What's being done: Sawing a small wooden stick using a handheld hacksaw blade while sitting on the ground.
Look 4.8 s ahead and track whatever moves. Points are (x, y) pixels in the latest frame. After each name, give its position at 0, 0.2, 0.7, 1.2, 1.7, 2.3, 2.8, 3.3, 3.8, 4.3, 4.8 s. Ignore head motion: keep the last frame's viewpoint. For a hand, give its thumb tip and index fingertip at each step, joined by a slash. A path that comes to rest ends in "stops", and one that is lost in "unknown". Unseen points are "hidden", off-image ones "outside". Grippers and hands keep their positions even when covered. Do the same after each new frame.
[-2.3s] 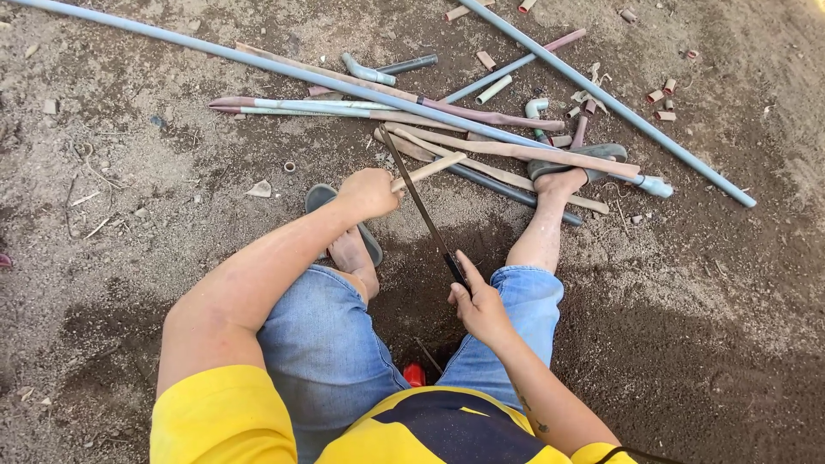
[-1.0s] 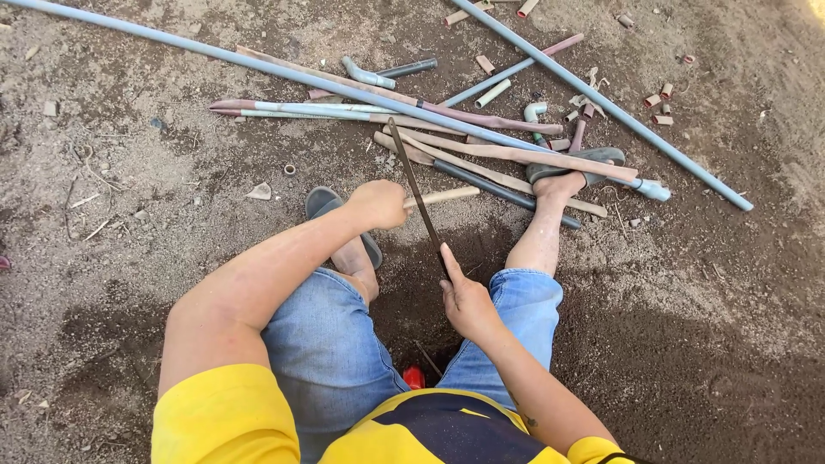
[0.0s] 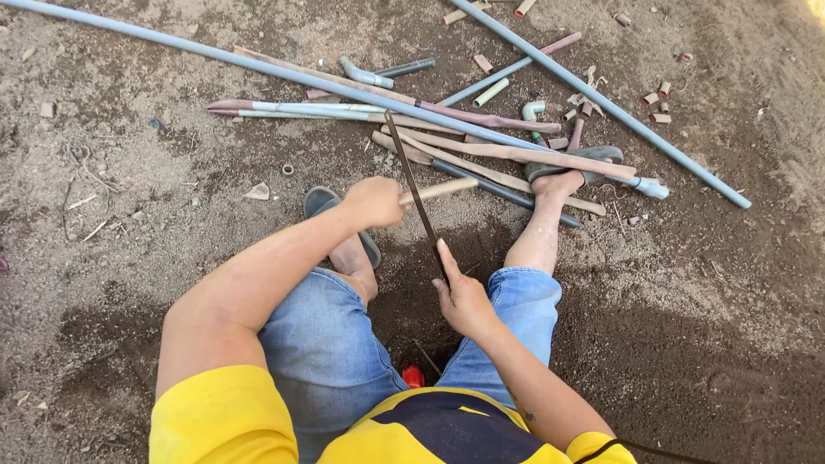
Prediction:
short flat beige stick: (421, 193) (421, 199) (419, 210) (427, 205) (424, 203) (417, 191) (415, 202) (419, 213) (419, 206) (398, 170) (401, 173)
long dark blade with black handle: (419, 204) (417, 208) (414, 214) (421, 205) (421, 208) (419, 214) (416, 217) (415, 214) (416, 216) (437, 216) (456, 212)
left hand: (401, 206)/(393, 211) (399, 212)/(388, 216) (399, 220)/(384, 224) (410, 219)/(391, 218) (408, 221)/(389, 219) (402, 209)/(387, 210) (399, 221)/(383, 219) (400, 229)/(381, 229) (400, 227)/(386, 226) (386, 194)/(382, 181) (387, 193)/(383, 176)
right hand: (439, 286)/(441, 240) (440, 286)/(439, 242) (443, 286)/(436, 245) (429, 290)/(442, 239) (432, 294)/(443, 242) (425, 303)/(439, 253) (424, 300)/(437, 248) (421, 297)/(436, 244) (429, 299)/(442, 249) (451, 297)/(459, 258) (465, 290)/(474, 256)

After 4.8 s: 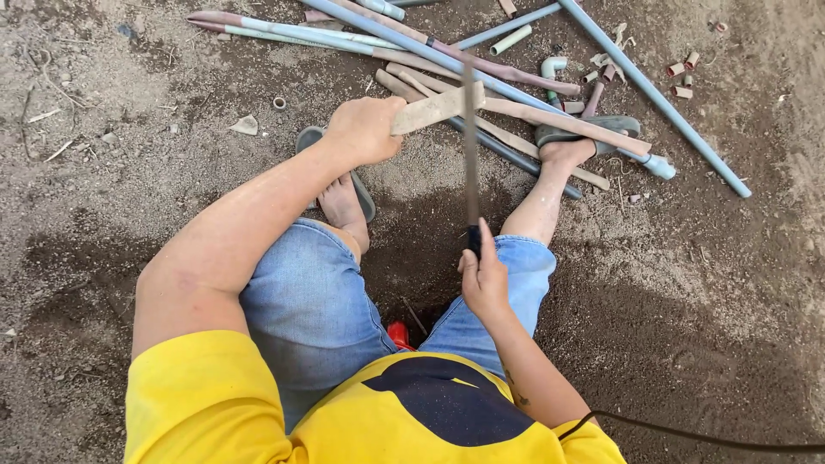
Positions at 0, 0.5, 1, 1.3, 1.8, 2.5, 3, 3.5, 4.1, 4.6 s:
short flat beige stick: (415, 116) (409, 100) (408, 102) (418, 89) (423, 102) (436, 156) (452, 160) (449, 133) (432, 133) (425, 140)
long dark blade with black handle: (470, 168) (534, 170) (460, 158) (451, 156) (428, 164) (433, 184) (443, 171) (439, 181) (429, 193) (433, 173)
left hand: (397, 138)/(394, 118) (375, 121)/(377, 104) (377, 127)/(383, 107) (387, 111)/(389, 108) (400, 119)/(388, 125) (402, 156)/(398, 157) (420, 164)/(410, 167) (420, 152)/(410, 149) (406, 159)/(392, 146) (402, 162)/(391, 155)
right hand: (469, 251)/(484, 217) (480, 257)/(489, 235) (475, 246)/(470, 238) (465, 250)/(458, 234) (460, 251)/(446, 235) (452, 251)/(441, 263) (457, 238)/(446, 258) (451, 248)/(440, 269) (436, 261)/(428, 268) (457, 253)/(454, 210)

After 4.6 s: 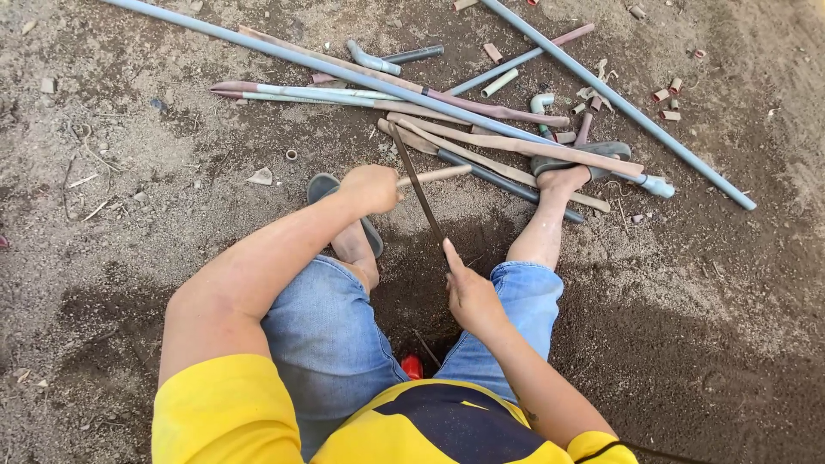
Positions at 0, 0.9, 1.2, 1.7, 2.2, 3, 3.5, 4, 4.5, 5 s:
short flat beige stick: (418, 178) (424, 185) (425, 167) (432, 153) (418, 149) (416, 151) (409, 158) (410, 161) (410, 127) (416, 142)
long dark blade with black handle: (425, 206) (425, 205) (429, 206) (436, 201) (435, 212) (432, 211) (423, 217) (421, 213) (441, 213) (443, 209)
left hand: (397, 199)/(387, 193) (396, 202)/(392, 200) (402, 187)/(395, 185) (408, 178)/(407, 175) (402, 177)/(396, 171) (391, 172)/(384, 168) (383, 182)/(380, 174) (385, 179)/(383, 173) (400, 164)/(389, 144) (404, 164)/(388, 146)
right hand: (454, 280)/(448, 239) (433, 287)/(448, 235) (435, 289)/(452, 238) (446, 293)/(464, 243) (445, 296)/(461, 246) (441, 299)/(457, 253) (433, 305)/(448, 257) (429, 301)/(447, 251) (450, 298)/(469, 246) (450, 302)/(470, 253)

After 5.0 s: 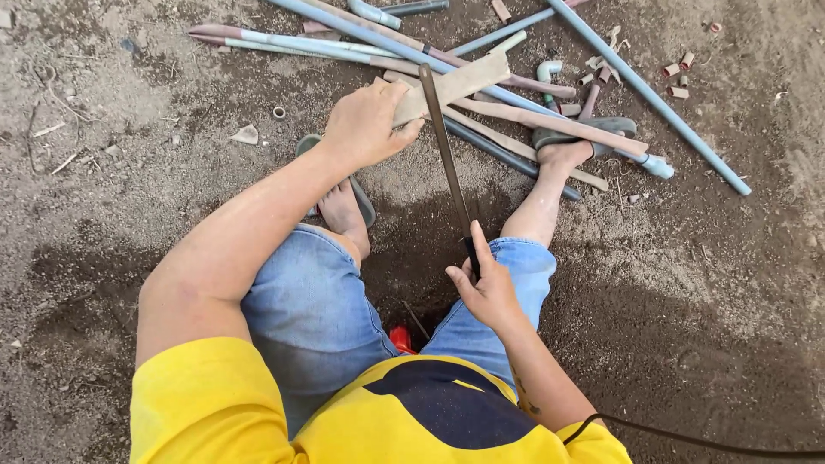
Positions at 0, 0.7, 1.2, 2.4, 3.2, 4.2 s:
short flat beige stick: (428, 97) (419, 118) (409, 120) (419, 159) (414, 143) (424, 157)
long dark blade with black handle: (451, 174) (434, 188) (430, 190) (422, 185) (417, 184) (425, 158)
left hand: (413, 121)/(397, 100) (392, 125)/(387, 130) (393, 139)/(379, 141) (392, 169)/(380, 170) (389, 162)/(379, 164) (403, 174)/(394, 171)
right hand: (452, 271)/(476, 223) (442, 285)/(463, 236) (445, 275)/(456, 232) (430, 271)/(448, 219) (429, 275)/(446, 221) (445, 217)/(429, 207)

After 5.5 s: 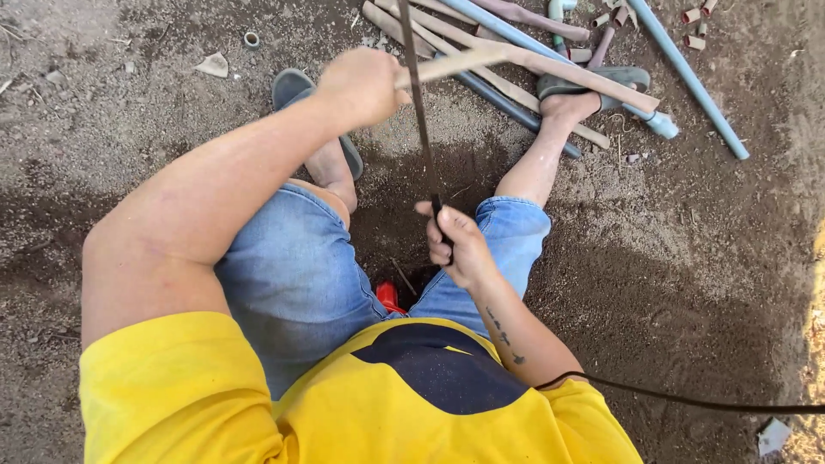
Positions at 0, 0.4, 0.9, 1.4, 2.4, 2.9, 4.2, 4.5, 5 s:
short flat beige stick: (425, 71) (410, 85) (399, 72) (397, 70) (431, 62) (445, 61) (462, 38) (465, 29) (454, 80)
long dark blade with black handle: (421, 122) (425, 120) (415, 142) (416, 144) (448, 134) (473, 136) (472, 131) (456, 132) (447, 170)
left hand: (402, 98)/(387, 89) (394, 98)/(381, 92) (376, 77)/(368, 82) (374, 72)/(367, 71) (413, 76)/(406, 50) (430, 80)/(425, 42) (427, 55)/(416, 44) (434, 48)/(415, 46) (424, 98)/(410, 91)
right hand: (442, 212)/(422, 207) (444, 202)/(423, 204) (429, 229)/(404, 224) (439, 234)/(416, 241) (451, 227)/(430, 227) (463, 236)/(450, 222) (480, 226)/(467, 208) (466, 225)/(445, 216) (456, 228)/(449, 243)

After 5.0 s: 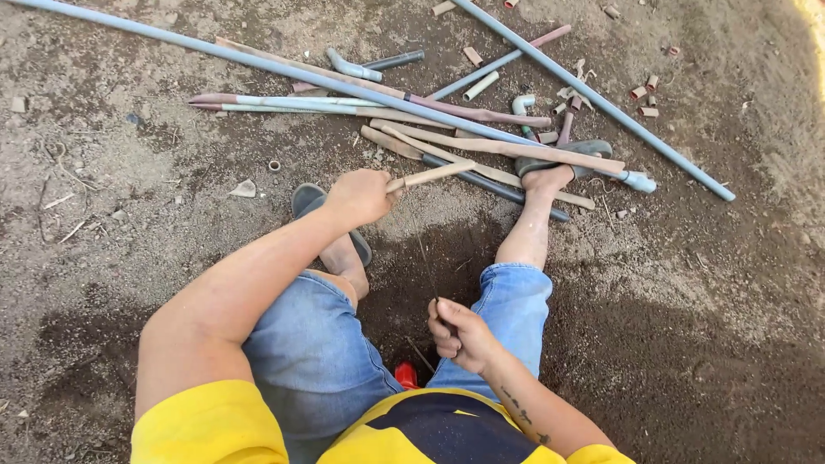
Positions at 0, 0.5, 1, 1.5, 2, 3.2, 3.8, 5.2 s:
short flat beige stick: (411, 180) (411, 183) (412, 191) (414, 205) (409, 173) (401, 162) (420, 196) (389, 169)
long dark blade with black handle: (423, 251) (418, 226) (416, 225) (416, 216) (412, 221) (415, 226) (419, 204) (409, 216)
left hand: (390, 199)/(379, 196) (387, 192)/(380, 196) (391, 197)/(384, 201) (394, 210)/(383, 212) (391, 189)/(380, 193) (374, 179)/(367, 176) (398, 203)/(387, 206) (373, 185)/(367, 180)
right hand: (441, 300)/(438, 315) (440, 285)/(431, 306) (440, 283)/(429, 302) (438, 276)/(427, 291) (433, 285)/(420, 298) (444, 289)/(428, 303) (444, 264)/(429, 279) (443, 289)/(434, 275)

